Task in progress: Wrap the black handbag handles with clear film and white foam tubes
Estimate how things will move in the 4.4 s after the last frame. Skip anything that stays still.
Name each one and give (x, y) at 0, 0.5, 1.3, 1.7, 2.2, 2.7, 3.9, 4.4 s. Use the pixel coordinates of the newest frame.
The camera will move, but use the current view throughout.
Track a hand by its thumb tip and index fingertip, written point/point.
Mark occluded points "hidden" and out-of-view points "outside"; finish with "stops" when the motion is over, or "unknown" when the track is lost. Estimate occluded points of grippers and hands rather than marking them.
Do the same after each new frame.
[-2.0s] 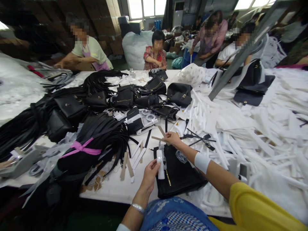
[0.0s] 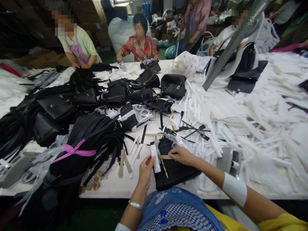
white foam-wrapped handbag handle: (155, 158) (157, 158) (157, 158) (157, 158) (156, 158) (157, 158) (154, 151) (156, 151)
tan cardboard strip: (166, 157) (162, 156) (155, 156) (150, 155) (156, 155) (157, 157) hidden hidden
left hand: (155, 157)/(154, 154) (157, 157)/(155, 153) (156, 157)/(155, 154) (155, 157)/(143, 153) (156, 157)/(155, 154) (157, 157)/(156, 154) (157, 163)/(153, 151) (159, 159)/(157, 150)
right hand: (171, 155)/(169, 158) (166, 155)/(165, 158) (158, 155)/(159, 159) (157, 154)/(158, 159) (162, 146)/(159, 155) (158, 157)/(156, 156) (155, 157)/(158, 155) (159, 155)/(159, 154)

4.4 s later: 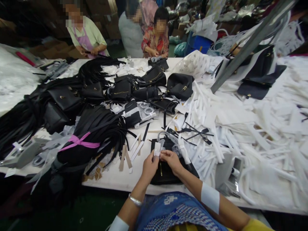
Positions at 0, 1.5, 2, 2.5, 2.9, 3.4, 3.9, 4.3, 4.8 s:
white foam-wrapped handbag handle: (157, 151) (154, 156) (154, 156) (155, 157) (154, 157) (155, 157) (155, 156) (156, 152) (154, 152)
left hand: (159, 159)/(158, 150) (155, 155)/(156, 152) (154, 155)/(155, 152) (154, 157)/(156, 153) (155, 157)/(156, 153) (154, 157)/(156, 152) (154, 155)/(155, 154) (154, 158)/(154, 153) (154, 160)/(152, 153)

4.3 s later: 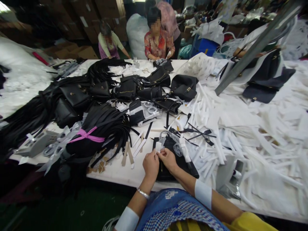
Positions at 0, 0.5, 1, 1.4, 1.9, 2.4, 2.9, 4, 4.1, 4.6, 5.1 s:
right hand: (157, 152)/(160, 154) (158, 155)/(157, 154) (162, 153)/(159, 153) (161, 151)/(159, 152) (243, 188)/(238, 188) (252, 201)/(246, 200) (210, 187)/(209, 187) (159, 152)/(164, 153) (159, 152)/(164, 153) (159, 152)/(161, 153) (163, 151)/(160, 152)

